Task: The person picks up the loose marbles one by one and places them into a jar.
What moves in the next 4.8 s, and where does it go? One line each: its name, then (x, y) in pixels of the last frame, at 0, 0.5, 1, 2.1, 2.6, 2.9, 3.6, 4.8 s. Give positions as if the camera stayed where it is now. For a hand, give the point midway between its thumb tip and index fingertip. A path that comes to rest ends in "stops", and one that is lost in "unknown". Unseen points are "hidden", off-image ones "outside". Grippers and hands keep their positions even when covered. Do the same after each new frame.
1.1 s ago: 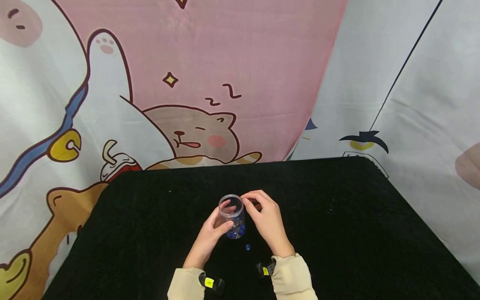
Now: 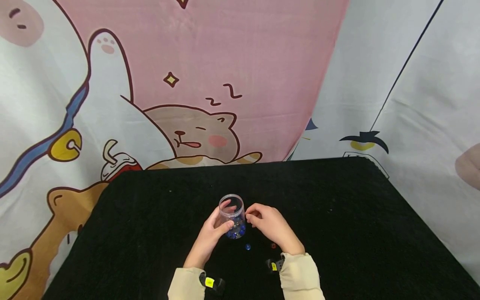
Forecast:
blue glass marble: (248, 247) (248, 247) (248, 247) (245, 233) (256, 209) (258, 199) (245, 198) hidden
right hand: (251, 215) (251, 230) (249, 242) (251, 234) (260, 211) (261, 200) (248, 199) (245, 202)

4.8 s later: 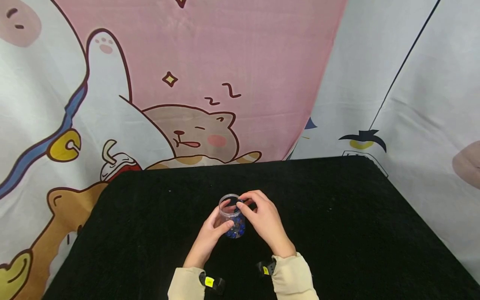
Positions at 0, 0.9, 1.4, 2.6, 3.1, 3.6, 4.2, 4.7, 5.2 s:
dark red glass marble: (272, 246) (272, 246) (272, 246) (268, 244) (264, 241) (258, 225) (246, 209) (244, 204) (242, 198)
right hand: (244, 202) (259, 202) (261, 217) (270, 247) (269, 243) (264, 228) (251, 211) (249, 205) (247, 199)

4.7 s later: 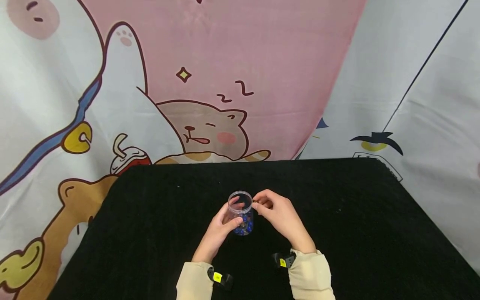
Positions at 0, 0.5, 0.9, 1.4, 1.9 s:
dark red glass marble: (254, 201) (253, 195) (247, 193) (247, 196) hidden

